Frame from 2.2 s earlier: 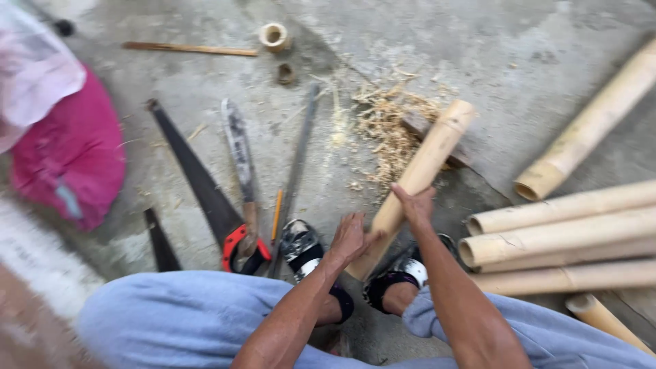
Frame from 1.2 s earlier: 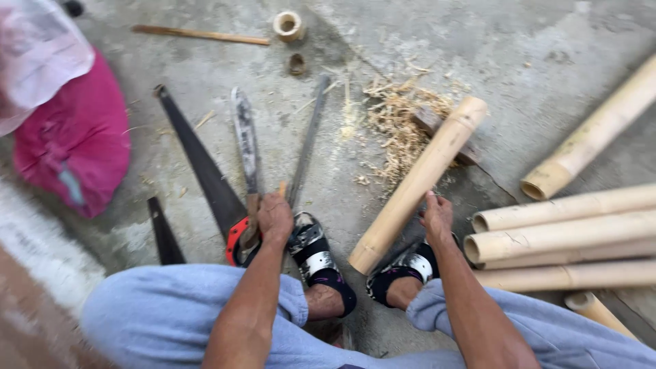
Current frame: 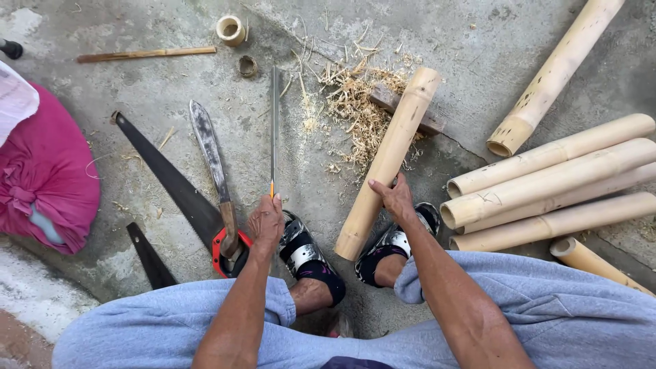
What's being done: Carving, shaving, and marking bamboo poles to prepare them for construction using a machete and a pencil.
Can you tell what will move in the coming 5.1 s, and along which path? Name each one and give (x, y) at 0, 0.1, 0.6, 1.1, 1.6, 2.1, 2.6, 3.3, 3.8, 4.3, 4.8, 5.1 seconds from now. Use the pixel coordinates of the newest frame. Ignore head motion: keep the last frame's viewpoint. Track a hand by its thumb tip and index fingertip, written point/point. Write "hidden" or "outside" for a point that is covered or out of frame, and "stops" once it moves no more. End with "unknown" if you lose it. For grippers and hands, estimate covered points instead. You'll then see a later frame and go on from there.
yellow pencil: (272, 191) (276, 189) (367, 191) (372, 198) (366, 225) (365, 228) (367, 228) (333, 207) (360, 256) (364, 227) (369, 194) (387, 125)
long metal straightedge: (274, 164) (275, 157) (393, 136) (402, 151) (396, 156) (395, 156) (394, 156) (394, 164) stops
left hand: (278, 195)/(271, 205) (283, 193)/(276, 203) (368, 198)/(359, 206) (370, 206)/(365, 208) (367, 233)/(358, 233) (366, 233)/(356, 232) (366, 233)/(357, 233) (337, 211)/(331, 212) (352, 258)/(346, 258) (350, 228)/(341, 236) (376, 164)/(381, 155) (385, 126)/(389, 120)
right hand: (370, 183)/(392, 172) (370, 183)/(393, 171) (400, 156)/(407, 156) (396, 152)/(394, 154) (395, 158)/(401, 152) (394, 162)/(403, 152) (390, 164)/(403, 149) (392, 164)/(407, 146) stops

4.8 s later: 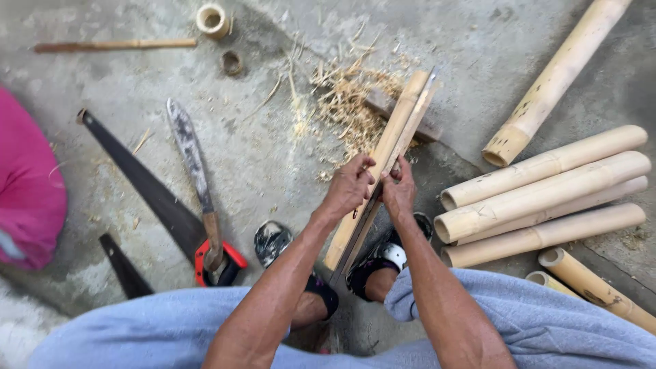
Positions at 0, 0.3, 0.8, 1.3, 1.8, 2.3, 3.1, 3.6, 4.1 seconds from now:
yellow pencil: (358, 205) (377, 133) (404, 92) (409, 95) (370, 171) (341, 245) (357, 203) (421, 80) (387, 118)
left hand: (366, 173)/(371, 163) (376, 134)/(379, 127) (413, 87)/(417, 83) (415, 95)/(421, 91) (381, 169)/(384, 165) (351, 244)/(351, 242) (367, 210)/(360, 216) (428, 86)/(424, 94) (397, 118)/(398, 120)

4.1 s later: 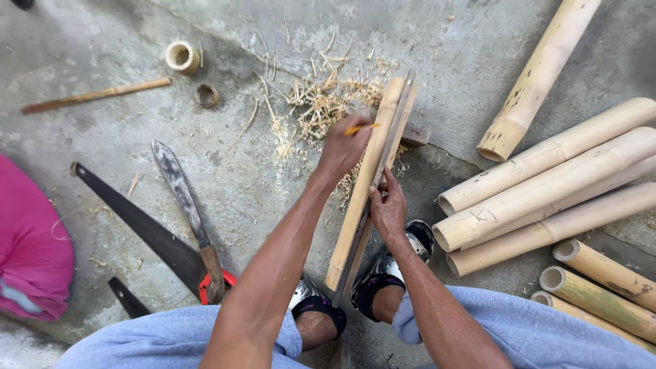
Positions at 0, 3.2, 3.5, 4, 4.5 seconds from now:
pale bamboo pole: (370, 184) outside outside outside outside
bamboo pole with K mark: (548, 189) (548, 189) (548, 189) (548, 189) (573, 157)
yellow pencil: (358, 129) hidden (308, 164) (220, 199) (235, 194)
long metal straightedge: (375, 187) hidden (335, 177) (249, 186) (249, 165)
right hand: (373, 189)/(387, 168) outside outside (566, 266)/(580, 259) (504, 164)/(541, 192)

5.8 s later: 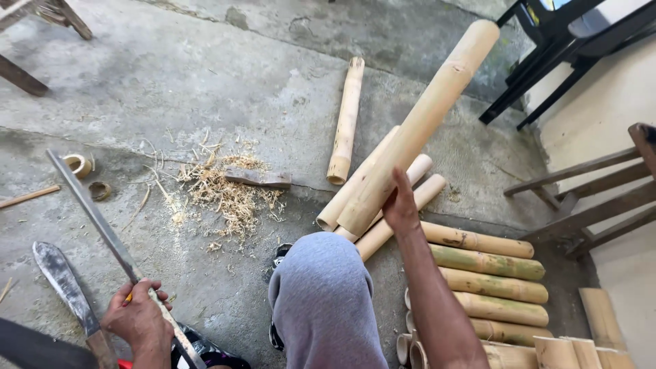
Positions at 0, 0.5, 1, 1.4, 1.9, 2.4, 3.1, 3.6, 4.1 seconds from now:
bamboo pole with K mark: (418, 128) (386, 96) (310, 77) (240, 153) (238, 195) (244, 227) (259, 188) (259, 190) (262, 203)
yellow pencil: (128, 298) outside outside outside outside outside (64, 332) (51, 319) (51, 319)
long metal straightedge: (125, 261) (63, 282) (54, 306) (80, 322) (116, 320) (112, 309) (84, 312) stops
machete with wooden handle: (78, 305) (78, 305) (78, 305) (78, 305) (78, 305) (78, 305) (78, 305) (78, 305) (73, 322)
left hand: (145, 283)/(136, 282) (97, 305)/(94, 302) (77, 326)/(80, 322) (104, 341)/(102, 342) (132, 356)/(125, 356) (122, 352)/(118, 348) (150, 304)/(147, 313) (69, 343)/(56, 346) (81, 329)/(74, 341)
right hand: (393, 174)/(386, 163) (363, 130)/(365, 118) (293, 98)/(280, 100) (216, 171)/(207, 173) (219, 214)/(209, 215) (232, 191)/(202, 207) (241, 182)/(267, 159) (278, 157)/(276, 148) (254, 180)/(281, 153)

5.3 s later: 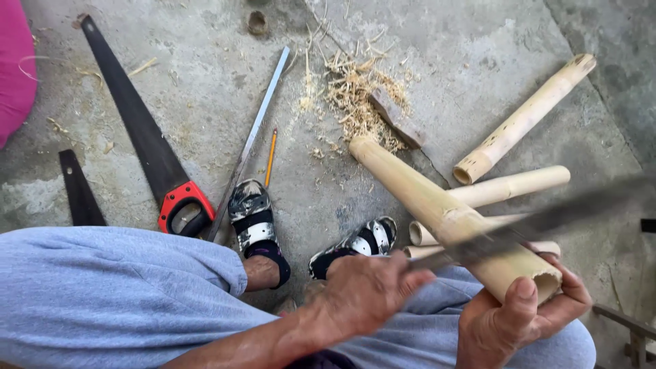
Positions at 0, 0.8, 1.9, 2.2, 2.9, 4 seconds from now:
bamboo pole with K mark: (451, 220) (451, 221) (446, 226) (445, 224) (450, 224) (462, 234)
machete with wooden handle: (492, 240) (469, 225) (475, 233) (453, 220) (506, 258) (380, 194)
left hand: (427, 279)/(392, 280) (409, 259)/(379, 266) (411, 278)/(379, 277) (400, 264)/(379, 262) (427, 283)/(392, 282) (350, 235)/(357, 228)
right hand: (533, 286)/(566, 276) (522, 297)/(554, 284) (515, 314)/(552, 294) (516, 309)/(551, 292) (528, 300)/(557, 288) (557, 302)/(580, 287)

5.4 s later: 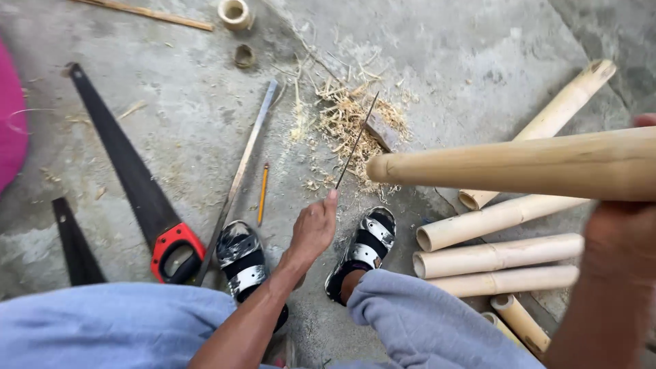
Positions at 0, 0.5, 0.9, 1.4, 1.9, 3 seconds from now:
bamboo pole with K mark: (523, 167) (505, 163) (494, 160) (484, 157) (492, 157) hidden
machete with wooden handle: (348, 159) (372, 128) (482, 154) (487, 153) (489, 144) (441, 147)
left hand: (335, 197)/(331, 218) (355, 156)/(347, 180) (457, 172)/(430, 189) (454, 171)/(430, 191) (456, 168)/(432, 184) (419, 168)/(403, 188)

